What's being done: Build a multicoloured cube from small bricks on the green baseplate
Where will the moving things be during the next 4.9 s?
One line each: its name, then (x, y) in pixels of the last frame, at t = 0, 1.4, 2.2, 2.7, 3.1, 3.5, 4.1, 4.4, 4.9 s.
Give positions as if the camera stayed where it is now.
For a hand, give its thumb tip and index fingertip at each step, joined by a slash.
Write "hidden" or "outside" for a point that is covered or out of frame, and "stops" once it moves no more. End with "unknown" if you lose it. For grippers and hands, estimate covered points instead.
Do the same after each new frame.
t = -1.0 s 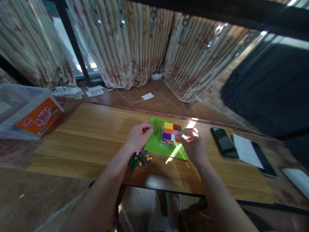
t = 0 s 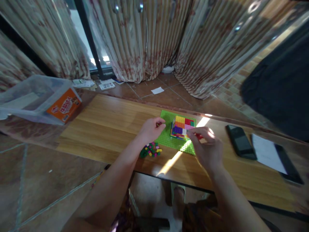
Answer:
left hand: (164, 126)/(165, 125) (161, 125)/(162, 124) (161, 126)/(161, 125) (160, 127)/(161, 125) (160, 127)/(161, 127) (160, 128)/(161, 128) (158, 128)/(159, 126) (157, 128)/(158, 127) (152, 125)/(153, 124)
right hand: (189, 134)/(186, 136) (186, 137)/(185, 135) (189, 133)/(187, 135) (190, 133)/(188, 133) (190, 134)/(188, 135) (189, 133)/(187, 135) (173, 146)/(170, 147) (157, 158)/(153, 158) (156, 156)/(153, 159)

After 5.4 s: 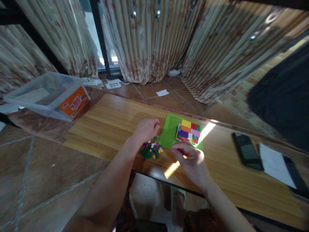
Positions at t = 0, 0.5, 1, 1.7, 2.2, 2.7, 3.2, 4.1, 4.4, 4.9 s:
small white brick: (172, 148) (202, 136) (193, 136) (192, 137) (190, 137) hidden hidden hidden hidden hidden
small green brick: hidden hidden hidden hidden hidden hidden (155, 158) (193, 135) stops
left hand: (159, 126)/(159, 125) (159, 127)/(160, 127) (159, 127)/(159, 127) (173, 132)/(174, 126) (176, 136)/(180, 131) (164, 124)/(166, 120) (163, 125)/(165, 122) (166, 128)/(168, 125) (165, 128)/(168, 125) (172, 134)/(175, 126)
right hand: (176, 151)/(172, 151) (203, 139)/(200, 136) (196, 139)/(193, 140) (194, 138)/(193, 141) (200, 137)/(200, 136) (171, 152)/(167, 152) (156, 160)/(155, 161) (197, 136)/(195, 136) stops

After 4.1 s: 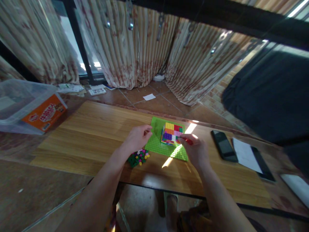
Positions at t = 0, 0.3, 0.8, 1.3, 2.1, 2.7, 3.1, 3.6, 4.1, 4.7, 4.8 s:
small green brick: hidden hidden hidden hidden hidden (142, 161) (149, 155) (182, 139) (177, 138) stops
left hand: (151, 133)/(153, 130) (151, 133)/(153, 130) (157, 138)/(160, 130) (163, 144)/(169, 133) (154, 135)/(157, 124) (151, 132)/(153, 126) (145, 127)/(146, 122) (146, 128)/(148, 123) (147, 129)/(148, 124) (155, 135)/(157, 128) (158, 137)/(162, 129)
right hand: (180, 138)/(179, 138) (180, 138)/(179, 137) (181, 138)/(180, 138) (180, 138)/(179, 139) (166, 150)/(162, 148) (144, 163)/(142, 162) (153, 157)/(150, 157) (184, 140)/(183, 140) (179, 138)/(179, 138) stops

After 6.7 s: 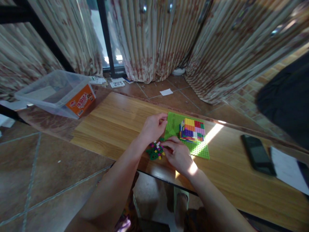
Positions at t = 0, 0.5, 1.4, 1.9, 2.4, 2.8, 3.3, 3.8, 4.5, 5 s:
small pink brick: (161, 145) (176, 143) (198, 136) (200, 137) (199, 135) (198, 137) hidden hidden hidden hidden
small yellow brick: hidden hidden hidden (165, 152) (165, 152) (165, 152) (165, 152) (163, 151) (204, 134) (203, 134)
left hand: (166, 122)/(168, 117) (166, 122)/(169, 118) (170, 125)/(173, 121) (169, 125)/(172, 120) (169, 126)/(171, 121) (170, 127)/(172, 122) (168, 125)/(170, 121) (167, 125)/(169, 121) (176, 127)/(176, 123) (182, 134)/(184, 127)
right hand: (164, 148)/(159, 146) (177, 144)/(175, 143) (201, 137)/(201, 137) (204, 137)/(203, 137) (201, 134)/(202, 135) (201, 135)/(202, 135) (177, 150)/(174, 148) (165, 153)/(162, 153) (208, 135)/(204, 135) (206, 134)/(204, 132)

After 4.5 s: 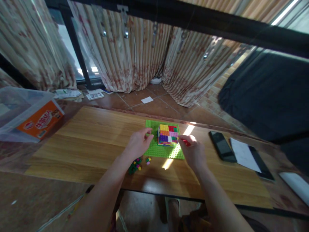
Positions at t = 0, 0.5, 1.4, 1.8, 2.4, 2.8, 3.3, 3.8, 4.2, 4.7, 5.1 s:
small yellow brick: (150, 159) (150, 159) (150, 159) (150, 159) (150, 159) (154, 157) (150, 159) (180, 138) stops
left hand: (152, 136)/(153, 131) (159, 141)/(160, 134) (159, 143)/(165, 133) (157, 142)/(161, 129) (148, 136)/(150, 127) (148, 136)/(150, 127) (146, 133)/(147, 126) (145, 132)/(146, 125) (151, 137)/(152, 129) stops
right hand: (180, 139)/(178, 138) (179, 138)/(178, 136) (176, 135)/(176, 136) (186, 132)/(183, 135) (152, 161)/(146, 161) (156, 158)/(153, 158) (152, 162)/(149, 164) (181, 142)/(178, 140) (181, 139)/(179, 138) (180, 139)/(180, 133) (179, 137)/(181, 133)

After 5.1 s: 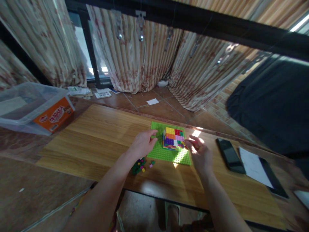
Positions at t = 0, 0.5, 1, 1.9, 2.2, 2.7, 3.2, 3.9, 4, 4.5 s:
small yellow brick: (143, 170) (143, 170) (143, 170) (142, 170) (159, 158) (185, 143) (183, 144) stops
left hand: (156, 139)/(158, 133) (156, 139)/(158, 133) (156, 140)/(157, 133) (152, 137)/(154, 131) (152, 137)/(154, 131) (137, 124)/(137, 120) (145, 129)/(146, 125) stops
right hand: (186, 141)/(187, 137) (184, 140)/(186, 138) (190, 138)/(190, 136) (144, 171)/(144, 170) (161, 161)/(159, 161) (187, 146)/(186, 145) (185, 145)/(183, 145) (185, 144)/(184, 144) stops

